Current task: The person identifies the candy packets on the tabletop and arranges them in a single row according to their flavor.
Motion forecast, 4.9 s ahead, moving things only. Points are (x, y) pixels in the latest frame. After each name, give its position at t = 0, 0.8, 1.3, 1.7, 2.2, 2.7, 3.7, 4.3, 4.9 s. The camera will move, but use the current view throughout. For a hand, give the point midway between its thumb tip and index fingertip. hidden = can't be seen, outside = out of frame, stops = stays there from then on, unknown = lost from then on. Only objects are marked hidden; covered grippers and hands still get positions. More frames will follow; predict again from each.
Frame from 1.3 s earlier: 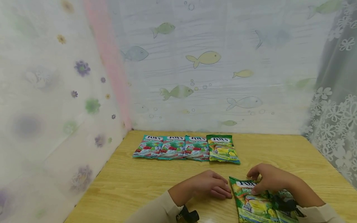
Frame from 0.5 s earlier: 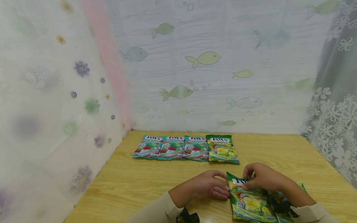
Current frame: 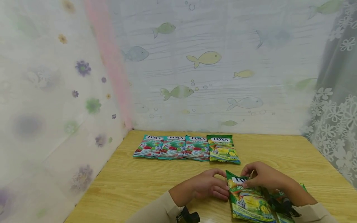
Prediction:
green Fox's Spring Tea candy packet: (249, 198) (246, 194) (244, 190) (242, 185) (235, 179) (233, 168) (236, 146) (244, 139) (248, 141)
left hand: (226, 180) (224, 177) (223, 176) (223, 172) (223, 174) (220, 169) (225, 151) (230, 143) (234, 144)
right hand: (240, 180) (246, 179) (249, 177) (248, 170) (245, 165) unknown

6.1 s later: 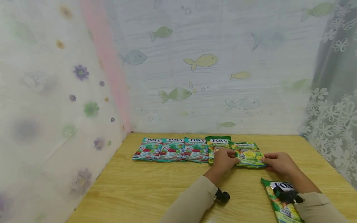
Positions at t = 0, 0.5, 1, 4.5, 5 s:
green Fox's Spring Tea candy packet: (285, 204) (285, 204) (285, 204) (289, 198) (291, 189)
left hand: (237, 157) (237, 154) (237, 154) (272, 195) (269, 182)
right hand: (260, 156) (260, 157) (259, 157) (296, 185) unknown

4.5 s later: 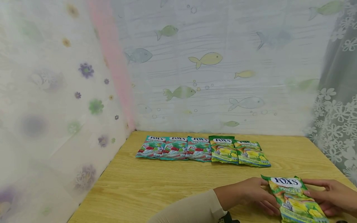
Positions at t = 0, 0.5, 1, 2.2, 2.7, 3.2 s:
green Fox's Spring Tea candy packet: (295, 199) (296, 190) (293, 175) (283, 150) (280, 149) (279, 152)
left hand: (277, 195) (274, 182) (272, 169) (265, 156) stops

